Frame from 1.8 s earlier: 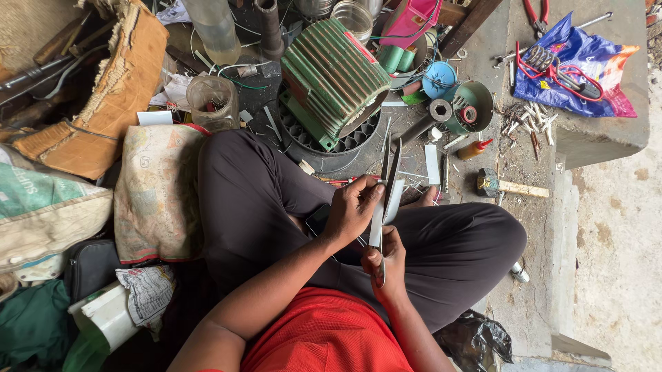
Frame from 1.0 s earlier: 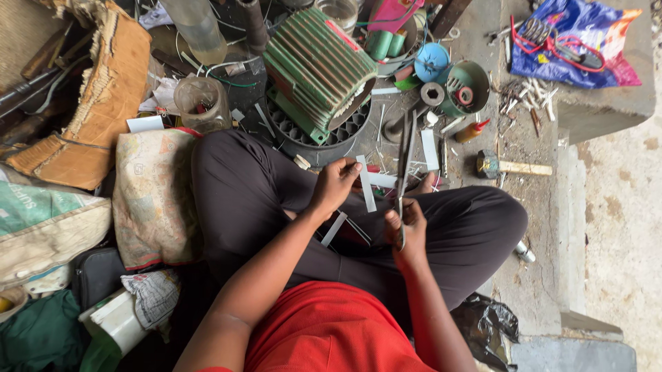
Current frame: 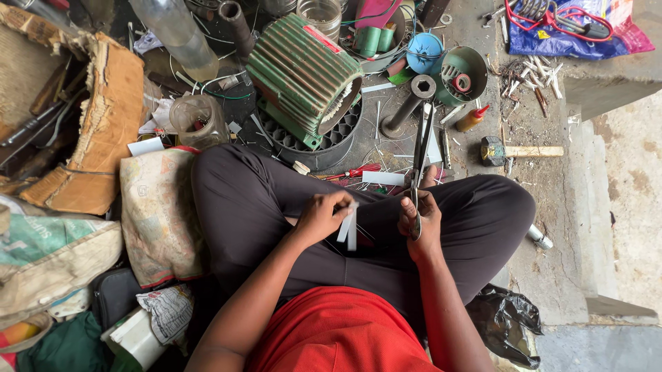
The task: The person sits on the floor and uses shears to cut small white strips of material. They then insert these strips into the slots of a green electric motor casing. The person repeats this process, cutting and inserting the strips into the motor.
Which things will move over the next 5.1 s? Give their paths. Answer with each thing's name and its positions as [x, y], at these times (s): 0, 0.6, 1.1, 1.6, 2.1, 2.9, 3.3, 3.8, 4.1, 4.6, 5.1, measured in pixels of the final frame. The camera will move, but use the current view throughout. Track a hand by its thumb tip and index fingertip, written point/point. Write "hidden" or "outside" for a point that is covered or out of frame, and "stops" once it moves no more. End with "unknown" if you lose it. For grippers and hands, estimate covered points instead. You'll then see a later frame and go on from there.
large metal shears: [418, 170] [421, 169] [421, 172] [435, 178] [408, 181] [394, 183] [397, 183] [402, 179] stops
narrow white strip: [353, 227] hidden hidden [363, 192] [363, 216] [368, 198] [372, 191] [368, 191] [364, 186] stops
narrow white strip: [344, 226] [379, 157] [374, 152] stops
wide white strip: [383, 178] [383, 178] [392, 179] [384, 168] [383, 199] [376, 192] [378, 192] [371, 188] stops
left hand: [353, 208]/[351, 203] [372, 149]/[384, 139] [379, 177]/[384, 178] [378, 176]/[375, 159] [379, 203]/[371, 202] [368, 185]/[367, 178] [363, 180]/[364, 181] [364, 182]/[363, 174] [362, 180]/[360, 171] [354, 176]/[359, 172] [353, 175]/[358, 173]
right hand: [404, 198]/[409, 197] [407, 196]/[409, 194] [406, 198]/[409, 195] [401, 201]/[417, 199] [386, 208]/[402, 200] [375, 212]/[390, 201] [378, 212]/[395, 201] [382, 209]/[397, 200] [377, 210]/[396, 201] stops

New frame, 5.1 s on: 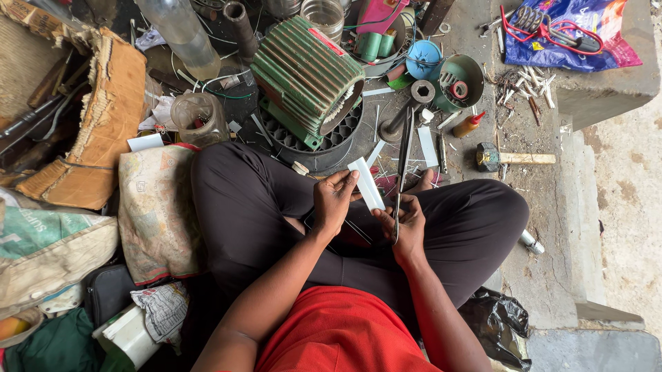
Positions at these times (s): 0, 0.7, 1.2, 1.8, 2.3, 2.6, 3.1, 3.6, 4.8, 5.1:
large metal shears: [401, 177] [401, 178] [400, 179] [400, 179] [399, 179] [402, 178] [404, 178] [396, 180] [375, 191] [375, 191]
narrow white strip: [364, 186] [365, 188] [365, 189] [363, 189] [364, 190] [367, 189] [367, 188] [360, 188] [363, 134] [363, 134]
wide white strip: [369, 184] [370, 186] [370, 186] [368, 187] [369, 188] [371, 187] [372, 186] [365, 186] [369, 134] [370, 134]
left hand: [356, 174]/[360, 172] [356, 174]/[361, 172] [357, 174]/[362, 173] [353, 172]/[360, 171] [354, 173]/[361, 172] [364, 182]/[367, 178] [361, 182]/[367, 182] [354, 178]/[350, 180] [359, 125]/[353, 131] [360, 128]/[355, 132]
right hand: [376, 210]/[393, 202] [375, 213]/[393, 203] [374, 214]/[392, 204] [374, 215]/[392, 204] [373, 216]/[391, 202] [375, 214]/[393, 202] [376, 213]/[394, 203] [367, 217]/[386, 204] [369, 244]/[370, 213] [368, 246]/[371, 213]

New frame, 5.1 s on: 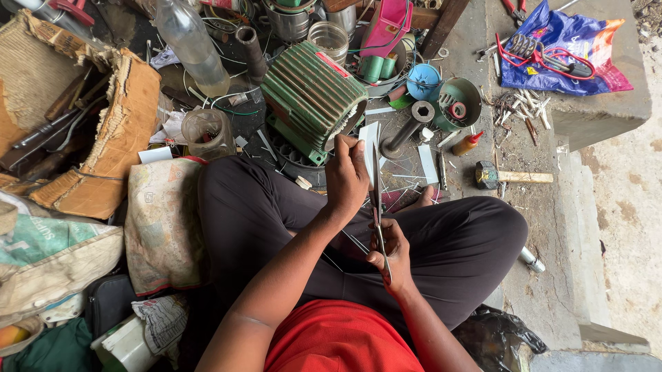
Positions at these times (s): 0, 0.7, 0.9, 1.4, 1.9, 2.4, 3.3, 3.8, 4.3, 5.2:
large metal shears: [376, 205] [380, 209] [380, 209] [381, 210] [382, 211] [384, 207] [389, 204] [390, 204] [391, 203] [412, 182]
narrow white strip: [365, 150] [372, 157] [372, 157] [374, 161] [377, 162] [380, 168] [386, 194] [385, 200] [385, 207] [367, 198]
wide white strip: [371, 150] [379, 157] [379, 158] [383, 163] [385, 165] [385, 173] [391, 182] [391, 186] [391, 192] [370, 193]
left hand: [362, 144]/[357, 148] [370, 152]/[364, 157] [370, 152]/[364, 156] [372, 158]/[366, 162] [375, 159]/[369, 164] [378, 165]/[373, 169] [385, 177]/[379, 180] [386, 181]/[381, 184] [388, 183]/[381, 184] [369, 179]/[363, 180]
right hand: [370, 258]/[372, 227] [372, 261]/[374, 230] [371, 263]/[374, 230] [372, 262]/[374, 230] [372, 263]/[372, 230] [374, 261]/[375, 228] [376, 255]/[378, 225] [375, 251]/[379, 223] [377, 250]/[378, 221] [388, 218]/[401, 207]

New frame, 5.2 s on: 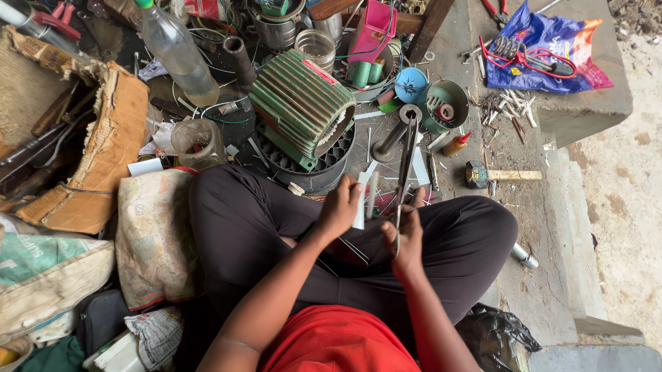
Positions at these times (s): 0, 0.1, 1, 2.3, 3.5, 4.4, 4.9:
large metal shears: [402, 186] [413, 182] [391, 175] [366, 161] stops
narrow white strip: [359, 204] [343, 203] [337, 203] [345, 203] [355, 205] [362, 217] [379, 226]
wide white strip: [362, 198] [347, 197] [335, 190] hidden [368, 182] stops
left hand: [360, 185]/[355, 186] [348, 190]/[343, 193] [343, 189]/[340, 183] [340, 179]/[342, 178] [357, 189]/[353, 183] [356, 193]/[358, 188] [367, 198]/[366, 195]
right hand: [381, 222]/[393, 212] [392, 212]/[414, 199] [411, 183]/[411, 179] [346, 180]/[348, 173] [365, 192]/[366, 186] [368, 195]/[367, 189] [371, 195]/[376, 192]

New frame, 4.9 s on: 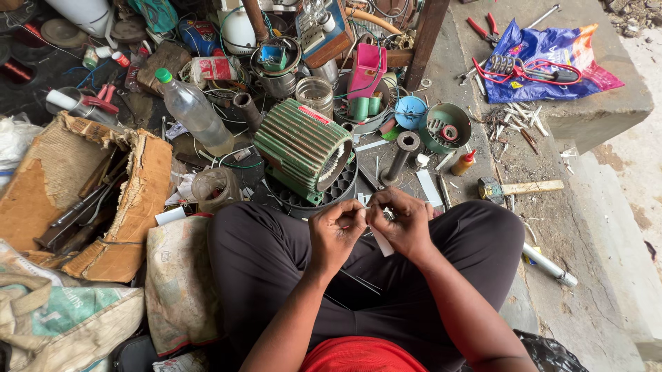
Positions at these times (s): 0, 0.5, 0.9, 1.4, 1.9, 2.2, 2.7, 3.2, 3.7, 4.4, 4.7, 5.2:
narrow white strip: [381, 238] [385, 233] [384, 238] [362, 201] [367, 230] [354, 237] [361, 239] [361, 236] [363, 233] [369, 232] [365, 232] [365, 228]
left hand: [365, 211]/[365, 209] [366, 215]/[365, 209] [360, 209]/[362, 210] [338, 207]/[332, 198] [353, 223]/[346, 205] [352, 212]/[353, 205] [354, 211]/[357, 207] [357, 213]/[356, 205] [356, 212]/[356, 205] [361, 214]/[361, 210] [363, 216]/[360, 211] [356, 212]/[354, 202]

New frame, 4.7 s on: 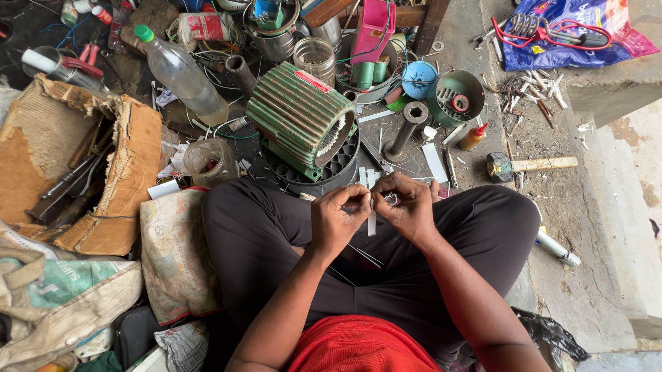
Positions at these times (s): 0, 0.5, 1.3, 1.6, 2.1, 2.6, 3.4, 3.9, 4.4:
narrow white strip: [371, 215] [371, 210] [359, 172] [356, 192] [351, 190] [354, 199] [340, 201] [347, 141] [346, 136]
left hand: [370, 198]/[367, 192] [363, 194]/[361, 183] [359, 198]/[355, 182] [343, 191]/[335, 172] [333, 194]/[329, 181] [335, 196]/[335, 193] [339, 203]/[337, 202] [314, 180]/[312, 111] [326, 168]/[322, 98]
right hand: [374, 196]/[376, 192] [373, 197]/[371, 188] [380, 191]/[381, 192] [373, 207]/[377, 201] [376, 201]/[375, 190] [379, 207]/[375, 198] [359, 210]/[343, 193] [348, 145]/[350, 137] [350, 140]/[352, 134]

